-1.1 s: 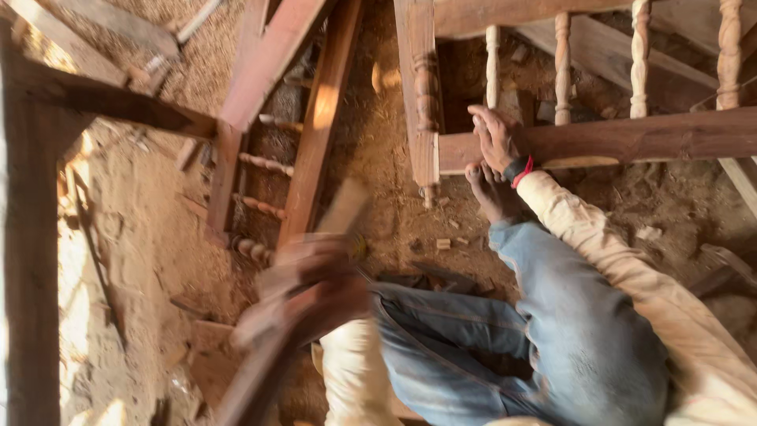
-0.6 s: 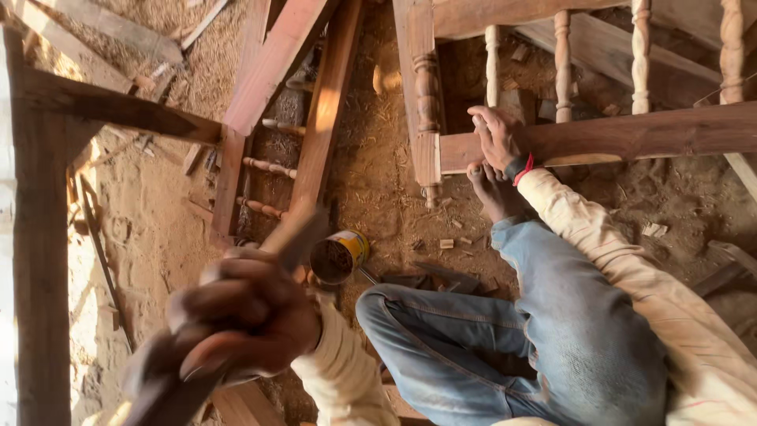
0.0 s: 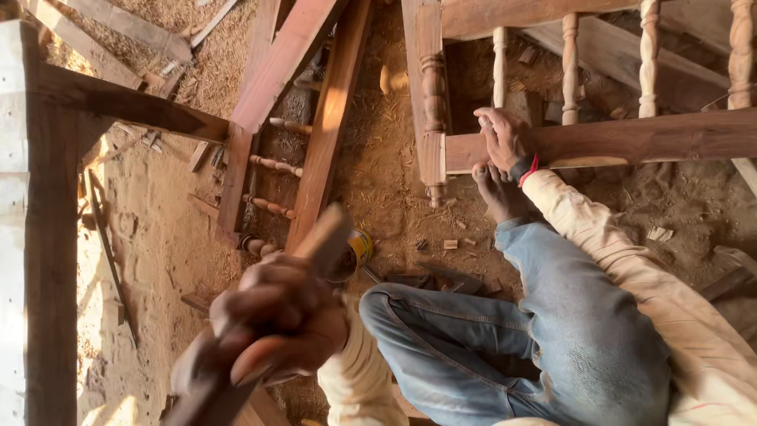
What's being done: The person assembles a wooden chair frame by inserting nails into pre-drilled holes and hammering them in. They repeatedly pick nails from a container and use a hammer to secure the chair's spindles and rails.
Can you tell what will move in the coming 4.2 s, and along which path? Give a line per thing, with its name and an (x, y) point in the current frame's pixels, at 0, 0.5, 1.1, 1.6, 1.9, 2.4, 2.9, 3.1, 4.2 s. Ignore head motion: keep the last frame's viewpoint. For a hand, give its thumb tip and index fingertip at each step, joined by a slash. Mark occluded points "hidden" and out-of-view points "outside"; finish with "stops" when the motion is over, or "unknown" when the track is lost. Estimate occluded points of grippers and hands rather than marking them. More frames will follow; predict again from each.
wooden-handled hammer: (219, 391) (244, 277) (237, 270) (405, 174) (333, 245) (414, 236) (422, 233) (424, 232) (418, 232)
left hand: (317, 304)/(324, 292) (336, 268)/(332, 263) (346, 265)/(344, 256) (421, 263)/(412, 256) (409, 255)/(409, 249) (432, 279)/(427, 281) (441, 280)/(431, 284) (442, 280)/(432, 283) (435, 275)/(426, 270)
right hand: (484, 117)/(478, 111) (487, 116)/(481, 111) (485, 116)/(478, 112) (481, 117)/(475, 113) (483, 114)/(475, 111) (479, 110)/(478, 109) (454, 139)/(439, 132) (441, 155)/(432, 153) (441, 153)/(437, 144)

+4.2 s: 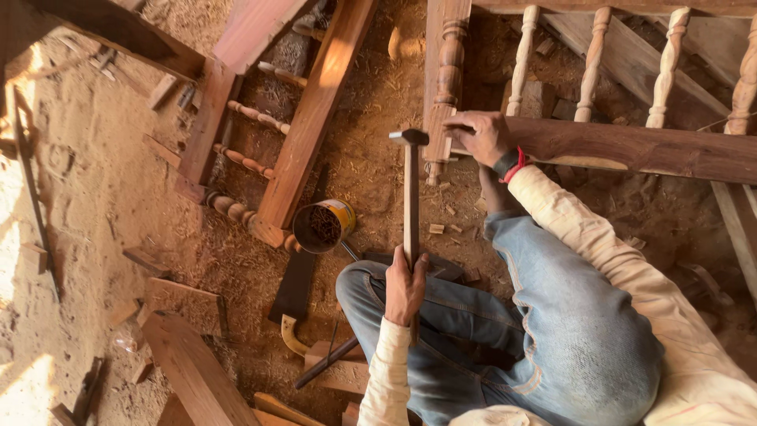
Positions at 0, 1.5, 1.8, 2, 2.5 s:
wooden-handled hammer: (412, 207) (378, 198) (209, 145) (233, 369) (162, 373)
left hand: (423, 253)/(415, 247) (407, 243)/(404, 240) (317, 229)/(332, 230) (329, 272)/(336, 274) (321, 285)/(328, 262)
right hand: (445, 129)/(443, 119) (511, 112)/(519, 121) stops

